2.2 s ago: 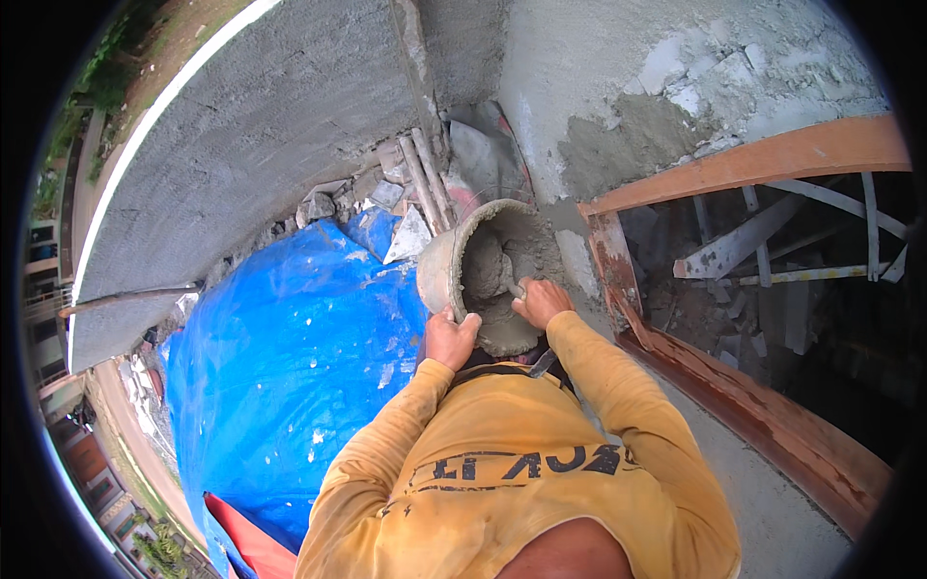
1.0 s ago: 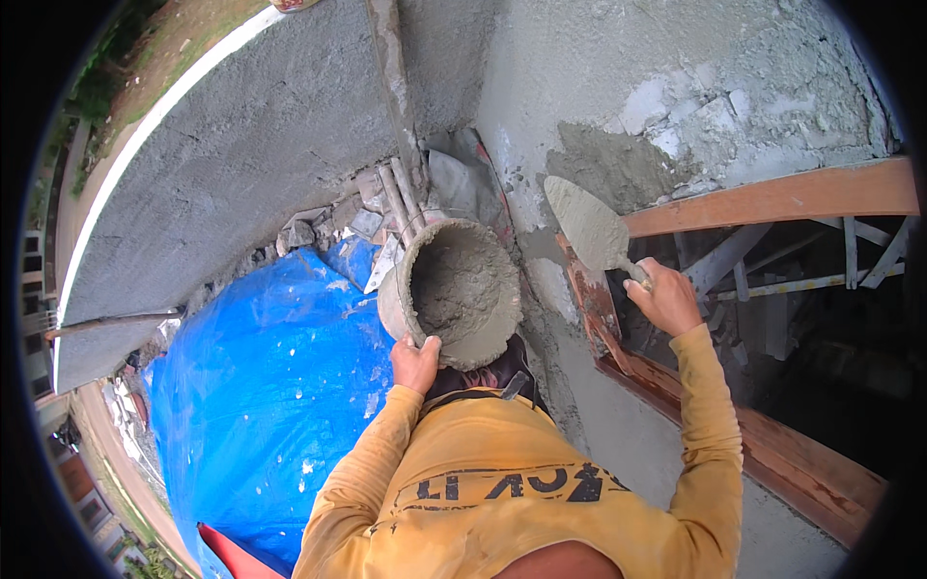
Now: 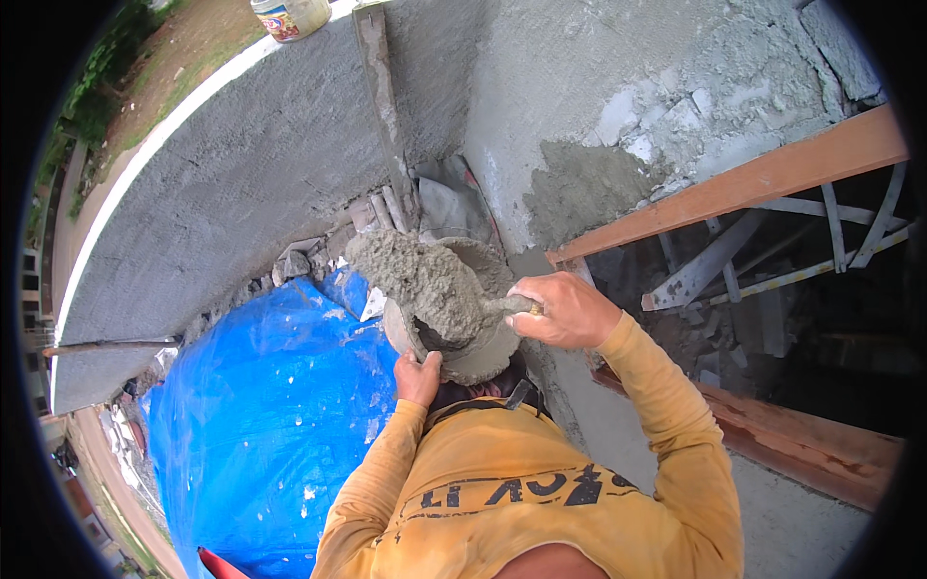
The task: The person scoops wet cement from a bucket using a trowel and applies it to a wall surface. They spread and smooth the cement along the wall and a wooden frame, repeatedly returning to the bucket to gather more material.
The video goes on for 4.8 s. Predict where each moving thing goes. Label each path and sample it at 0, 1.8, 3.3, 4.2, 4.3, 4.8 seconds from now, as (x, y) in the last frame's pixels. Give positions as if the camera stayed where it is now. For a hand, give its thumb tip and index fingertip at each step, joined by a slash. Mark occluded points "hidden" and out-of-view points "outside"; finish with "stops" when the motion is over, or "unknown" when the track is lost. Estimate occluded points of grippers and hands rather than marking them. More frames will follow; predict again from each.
cement-coated bucket: (455, 318) (466, 322) (469, 321) stops
pointed trowel with wooden handle: (452, 295) (574, 198) (560, 249) (486, 348) (485, 354) (522, 310)
left hand: (433, 354)/(426, 359) (435, 360)/(431, 364) (448, 363)/(438, 367) (456, 364)/(449, 365) (452, 362)/(446, 362) (444, 353)/(438, 361)
right hand: (518, 320)/(518, 295) (621, 247)/(612, 239) (580, 311)/(591, 286) (513, 367)/(519, 356) (515, 375)/(518, 361) (573, 351)/(577, 325)

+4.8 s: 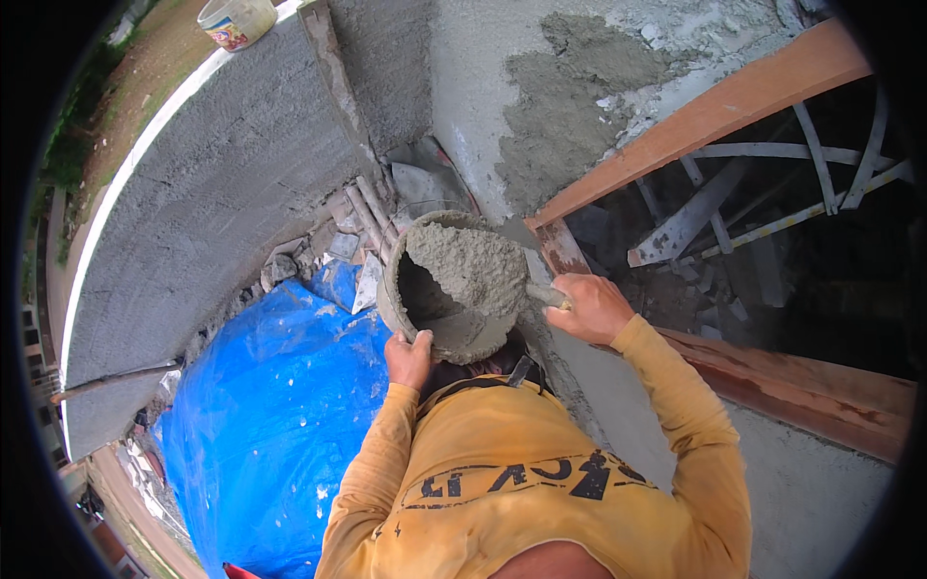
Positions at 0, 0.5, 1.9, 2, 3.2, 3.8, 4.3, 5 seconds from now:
cement-coated bucket: (449, 289) (450, 288) (446, 294) (451, 295) (427, 305) (449, 308) (429, 293) (402, 246)
pointed trowel with wooden handle: (495, 276) (733, 114) (557, 237) (535, 273) (600, 203) (454, 323) (457, 247) (531, 191)
left hand: (426, 332)/(421, 340) (427, 331)/(423, 341) (428, 338)/(419, 352) (435, 339)/(425, 352) (407, 353)/(405, 363) (431, 354)/(423, 362) (408, 334)/(406, 342) (383, 273)/(375, 288)
right hand: (553, 313)/(556, 286) (764, 172)/(755, 174) (598, 262)/(601, 243) (570, 285)/(575, 273) (617, 245)/(618, 244) (482, 347)/(490, 333) (499, 286)/(508, 268) (562, 220)/(571, 207)

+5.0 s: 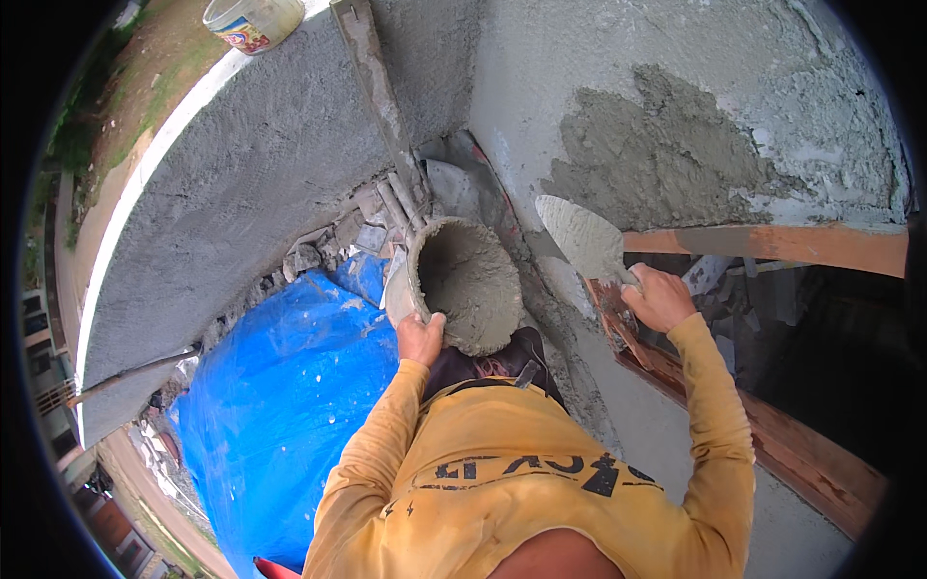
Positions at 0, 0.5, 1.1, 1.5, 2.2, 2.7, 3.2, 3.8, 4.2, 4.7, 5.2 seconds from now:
cement-coated bucket: (456, 287) (467, 252) (468, 254) (434, 260) (427, 243) (479, 229) (472, 242) (405, 268) (385, 277) (439, 241) (521, 273)
pointed trowel with wooden handle: (597, 250) (496, 264) (483, 274) (467, 261) (554, 230) (532, 236) (485, 267) (425, 240) (690, 138) (469, 247) (500, 311)
left hand: (438, 315)/(427, 327) (436, 256)/(418, 262) (419, 266)/(407, 278) (391, 271)/(387, 278) (394, 249)/(381, 257) (457, 225)/(433, 231) (431, 235)/(408, 246) (363, 283)/(361, 292) (346, 298)/(342, 304) (408, 245)/(391, 255) (500, 268)/(473, 273)
right hand: (625, 288)/(632, 270) (531, 298)/(539, 287) (517, 310)/(527, 302) (540, 303)/(550, 288) (594, 271)/(604, 260) (557, 279)/(560, 273) (513, 308)/(523, 302) (489, 267)/(494, 259) (682, 179)/(680, 178) (497, 275)/(502, 266) (523, 332)/(527, 316)

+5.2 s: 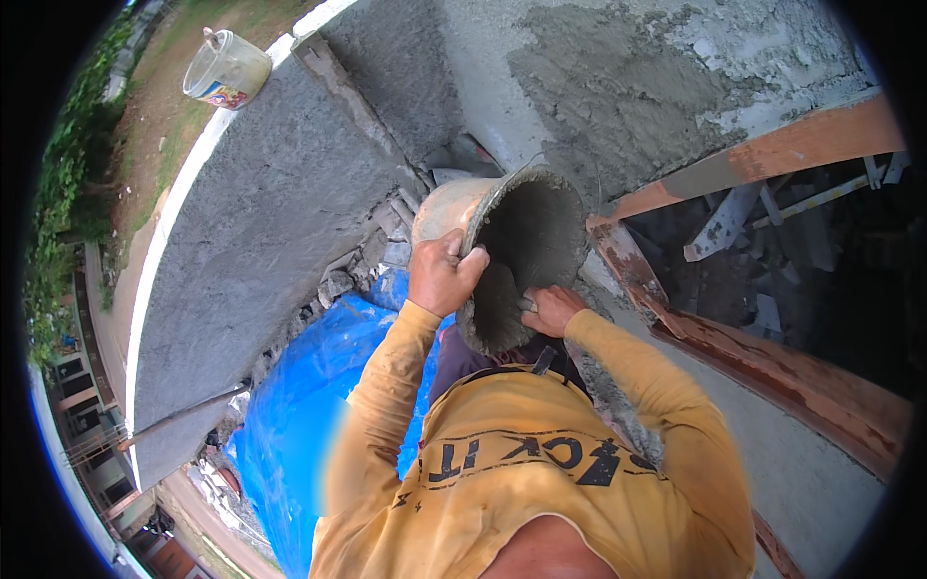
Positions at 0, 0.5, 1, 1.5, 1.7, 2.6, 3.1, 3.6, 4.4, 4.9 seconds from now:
cement-coated bucket: (501, 252) (488, 269) (407, 353) (424, 318) (452, 292) (489, 274) (507, 275) (522, 277) (472, 318) (494, 305)
pointed trowel with wooden handle: (505, 297) (538, 243) (470, 234) (544, 249) (494, 272) (513, 256) (546, 248) (535, 301) (601, 158) (653, 267)
left hand: (478, 251)/(456, 261) (441, 295)/(438, 307) (382, 388)/(384, 392) (394, 350)/(395, 355) (413, 319)/(411, 329) (449, 282)/(434, 290) (489, 277)/(468, 284) (478, 285)/(468, 294) (442, 336)/(438, 345) (455, 316)/(442, 329)
right hand: (530, 314)/(534, 297) (570, 287)/(582, 275) (505, 241)/(506, 245) (571, 299)/(577, 283) (522, 302)/(530, 286) (531, 304)/(536, 293) (565, 285)/(570, 278) (571, 335)/(576, 321) (709, 243)/(682, 205) (692, 329)/(696, 309)

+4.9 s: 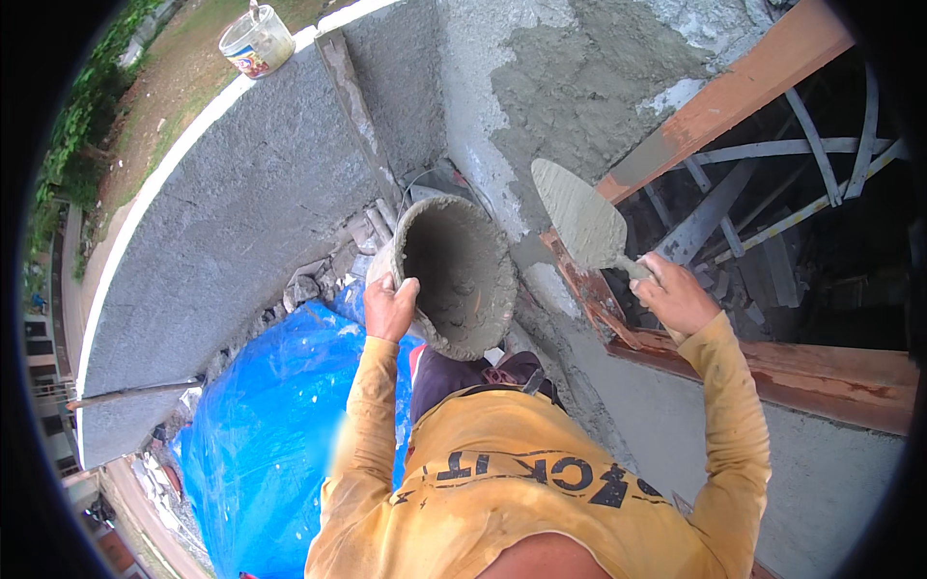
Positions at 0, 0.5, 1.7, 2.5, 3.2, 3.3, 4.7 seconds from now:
cement-coated bucket: (446, 276) (495, 257) (491, 269) (506, 268) (459, 281) (457, 281) (489, 250)
pointed trowel with wooden handle: (594, 232) (520, 292) (567, 240) (640, 171) (488, 97) (488, 96) (498, 277)
left hand: (408, 282)/(395, 296) (458, 240)/(439, 247) (457, 264)/(448, 276) (474, 274)/(463, 286) (437, 294)/(429, 304) (437, 292)/(428, 303) (442, 232)/(425, 242)
right hand: (635, 286)/(640, 275) (563, 300)/(568, 293) (665, 296)/(662, 259) (684, 217)/(694, 203) (603, 150)/(578, 117) (595, 125)/(578, 110) (534, 306)/(536, 301)

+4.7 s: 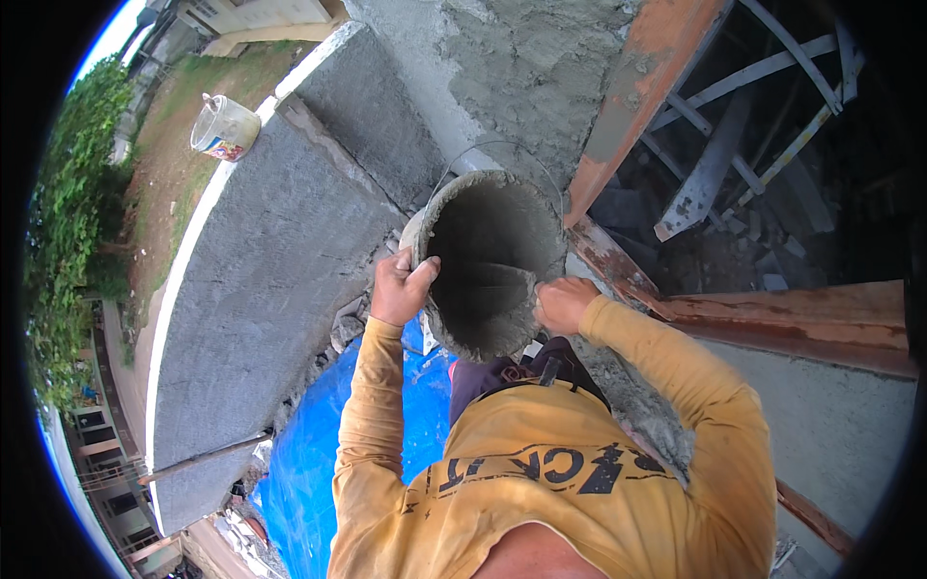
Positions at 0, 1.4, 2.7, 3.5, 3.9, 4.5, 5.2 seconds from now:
cement-coated bucket: (485, 263) (507, 269) (510, 294) (472, 301) (459, 298) (467, 276) (488, 267)
pointed trowel with wooden handle: (507, 284) (561, 251) hidden (540, 290) (463, 271) (495, 309) (517, 249)
left hand: (435, 257)/(423, 269) (462, 279)/(457, 295) (482, 301)/(474, 312) (424, 314)/(427, 316) (395, 303)/(396, 312) (415, 273)/(406, 283) (466, 277)/(441, 290)
right hand: (548, 305)/(551, 299) (618, 282)/(623, 262) unknown

